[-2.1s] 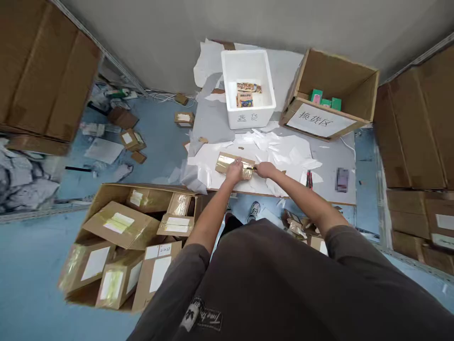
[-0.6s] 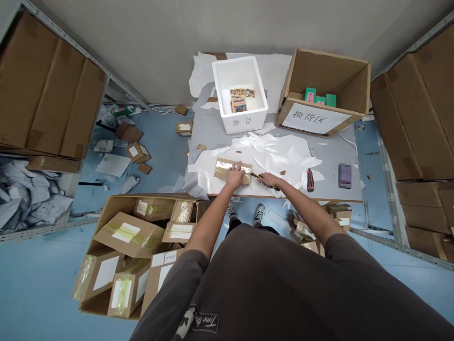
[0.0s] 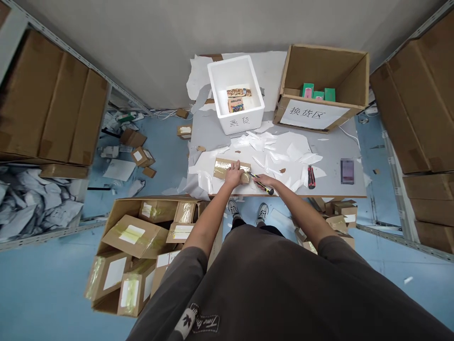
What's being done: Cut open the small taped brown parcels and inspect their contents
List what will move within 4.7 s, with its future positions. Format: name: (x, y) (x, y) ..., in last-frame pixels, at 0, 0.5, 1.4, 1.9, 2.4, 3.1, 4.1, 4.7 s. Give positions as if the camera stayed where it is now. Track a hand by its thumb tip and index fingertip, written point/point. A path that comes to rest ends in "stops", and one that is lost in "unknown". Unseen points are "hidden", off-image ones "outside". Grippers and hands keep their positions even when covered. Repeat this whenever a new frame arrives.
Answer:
yellow and black utility knife: (263, 185) (262, 189) (263, 178) (260, 175) (259, 173) (259, 174) (261, 175) (265, 175)
left hand: (241, 184)/(243, 175) (242, 184)/(242, 175) (244, 170)/(243, 161) (244, 172)/(242, 162) (244, 171)/(243, 164) stops
right hand: (249, 177)/(256, 181) (248, 180)/(255, 185) (257, 176)/(260, 179) (255, 176)/(258, 174) (255, 175)/(258, 173) (254, 175)/(257, 173) (255, 176)/(258, 175) (260, 175)/(263, 175)

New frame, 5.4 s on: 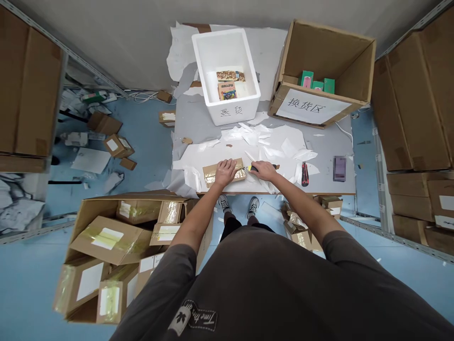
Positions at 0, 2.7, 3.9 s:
yellow and black utility knife: (255, 169) hidden (241, 175)
left hand: (238, 168)/(237, 161) (230, 185)/(219, 170) (217, 177)/(214, 171)

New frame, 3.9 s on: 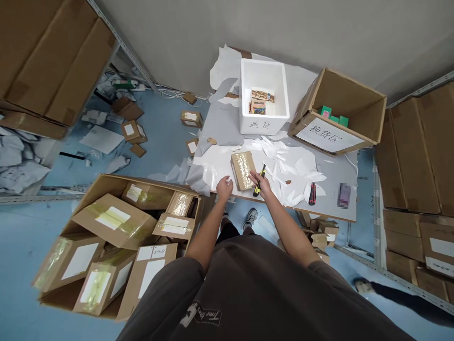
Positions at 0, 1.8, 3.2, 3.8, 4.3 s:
yellow and black utility knife: (260, 181) hidden (268, 179) (269, 177) (268, 182)
left hand: (234, 179)/(231, 173) (249, 180)/(239, 158) (252, 188)/(254, 179) (249, 177)/(249, 161) (249, 177)/(250, 164)

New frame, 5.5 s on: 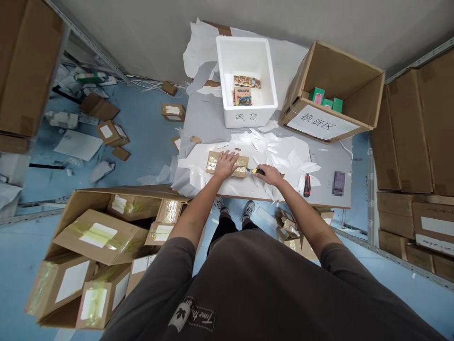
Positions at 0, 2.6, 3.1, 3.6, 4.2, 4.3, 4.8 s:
yellow and black utility knife: (260, 171) hidden (258, 180) (255, 176) (261, 181) (259, 184) (259, 190)
left hand: (240, 164)/(239, 154) (230, 182)/(237, 180) (237, 184)/(237, 173) (236, 184)/(238, 173) (236, 184)/(238, 172) (236, 184)/(239, 171) (235, 184)/(238, 166)

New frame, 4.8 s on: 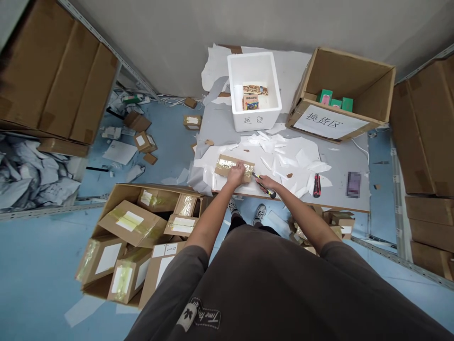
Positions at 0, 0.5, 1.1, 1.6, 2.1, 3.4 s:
yellow and black utility knife: (265, 187) (264, 188) (263, 189) (267, 190) (262, 177) (260, 175)
left hand: (243, 181)/(246, 165) (243, 181)/(244, 169) (242, 182)/(244, 172) (244, 171)/(245, 160) stops

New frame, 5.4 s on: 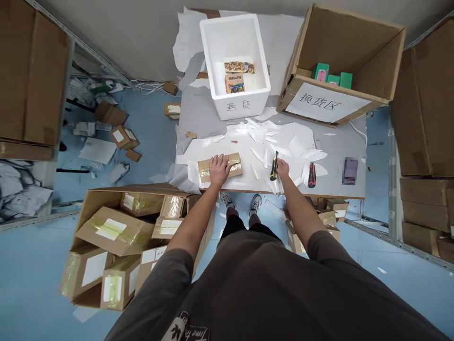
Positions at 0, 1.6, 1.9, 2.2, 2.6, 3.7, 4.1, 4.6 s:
small taped brown parcel: (220, 170) (210, 169) (212, 174) (209, 170) (210, 172) (211, 169) (211, 168) (215, 165)
yellow and black utility knife: (275, 167) (261, 172) stops
left hand: (232, 164)/(229, 157) (206, 173)/(212, 175) (215, 195)/(215, 180) (217, 191)/(219, 190) (216, 190)/(222, 183) (219, 192)/(231, 185) (217, 192)/(230, 186) (213, 191)/(216, 189)
right hand: (280, 157)/(276, 163) (219, 164)/(227, 150) (228, 167)/(235, 158) (212, 174)/(209, 174) (219, 171)/(219, 170) (216, 163)/(210, 153) (212, 153)/(206, 141) (211, 175)/(220, 156)

